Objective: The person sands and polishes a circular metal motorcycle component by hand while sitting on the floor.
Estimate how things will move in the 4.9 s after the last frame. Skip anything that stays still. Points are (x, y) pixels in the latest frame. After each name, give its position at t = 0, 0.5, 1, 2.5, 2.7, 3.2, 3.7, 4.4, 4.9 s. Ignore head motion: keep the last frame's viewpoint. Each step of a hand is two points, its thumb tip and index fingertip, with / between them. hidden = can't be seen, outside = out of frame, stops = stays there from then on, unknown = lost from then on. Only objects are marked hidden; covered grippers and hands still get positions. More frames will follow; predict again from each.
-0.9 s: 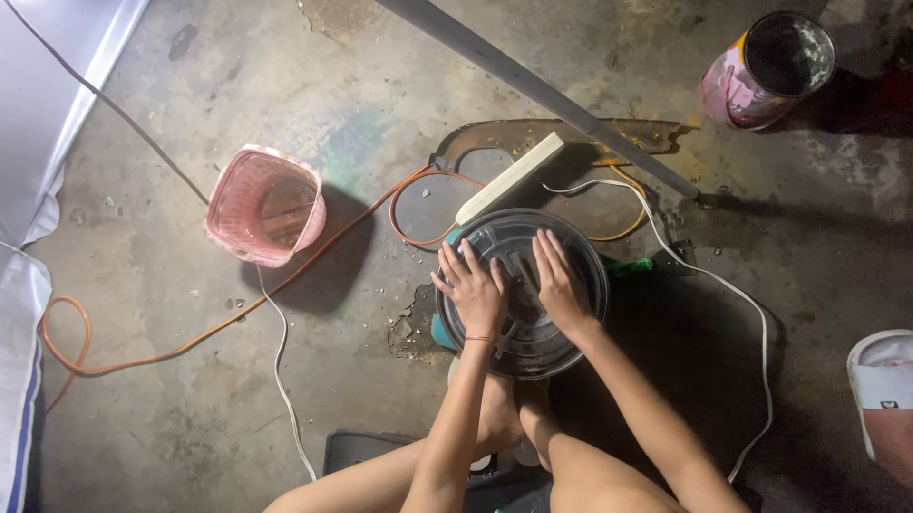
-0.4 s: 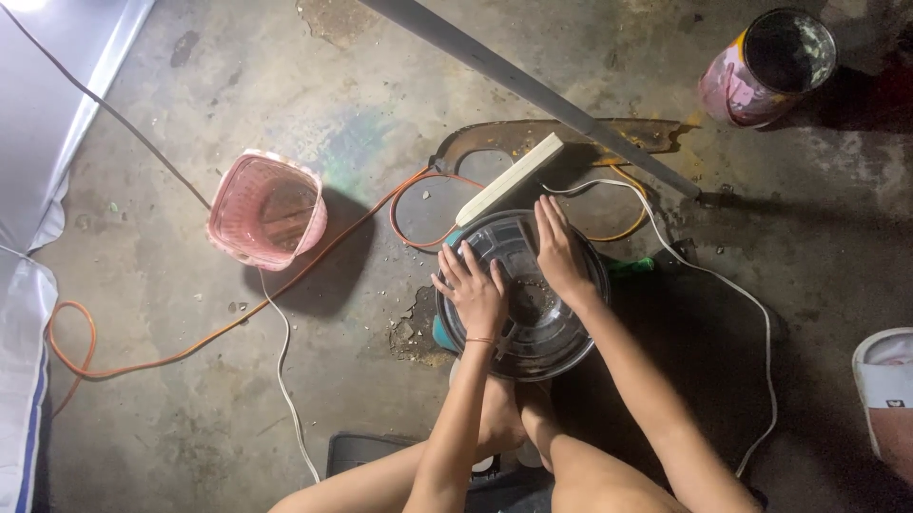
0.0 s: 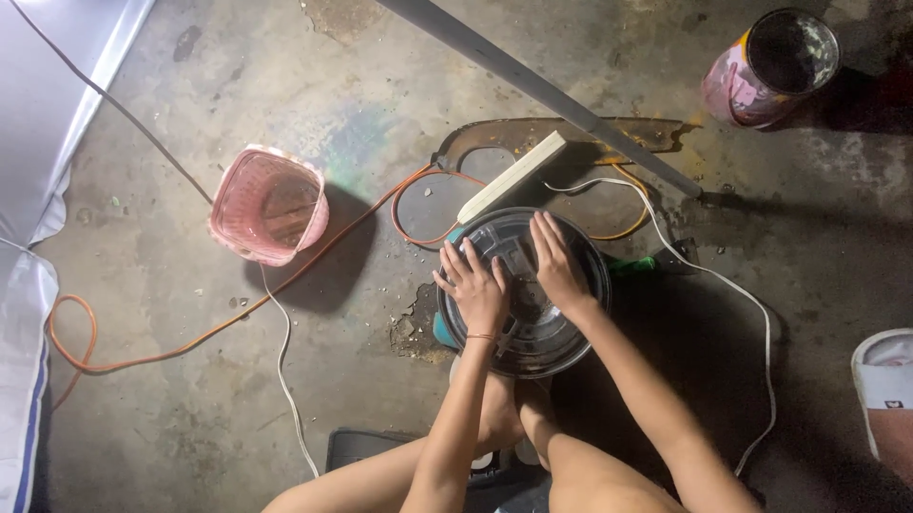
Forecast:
small piece of sandpaper: (546, 251) (545, 227) (539, 254) stops
right hand: (546, 245)/(528, 219) (547, 223)/(531, 194) (539, 248)/(522, 224) stops

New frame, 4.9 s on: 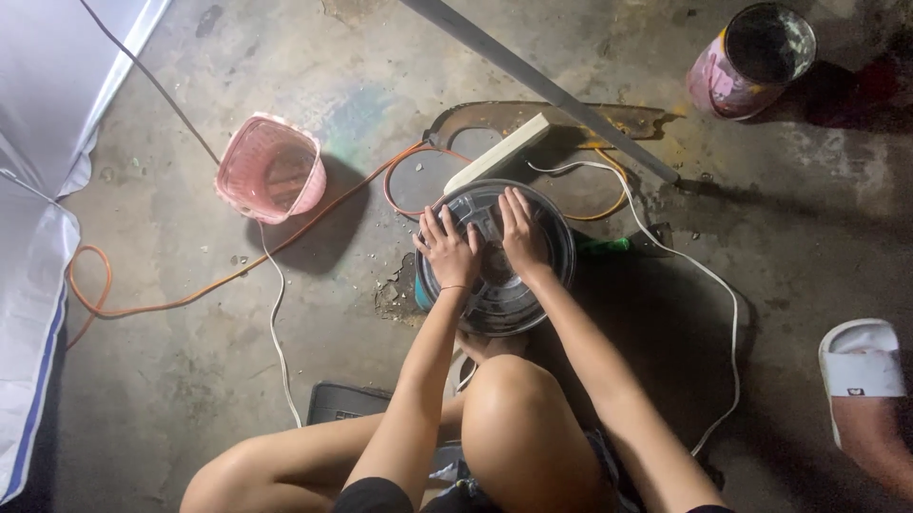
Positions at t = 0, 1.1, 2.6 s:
small piece of sandpaper: (511, 222) (511, 225) (520, 248)
left hand: (472, 226)/(444, 206) (472, 238)/(467, 202) (473, 238)/(469, 205)
right hand: (513, 217)/(500, 194) (477, 231)/(501, 192) (488, 263)/(509, 222)

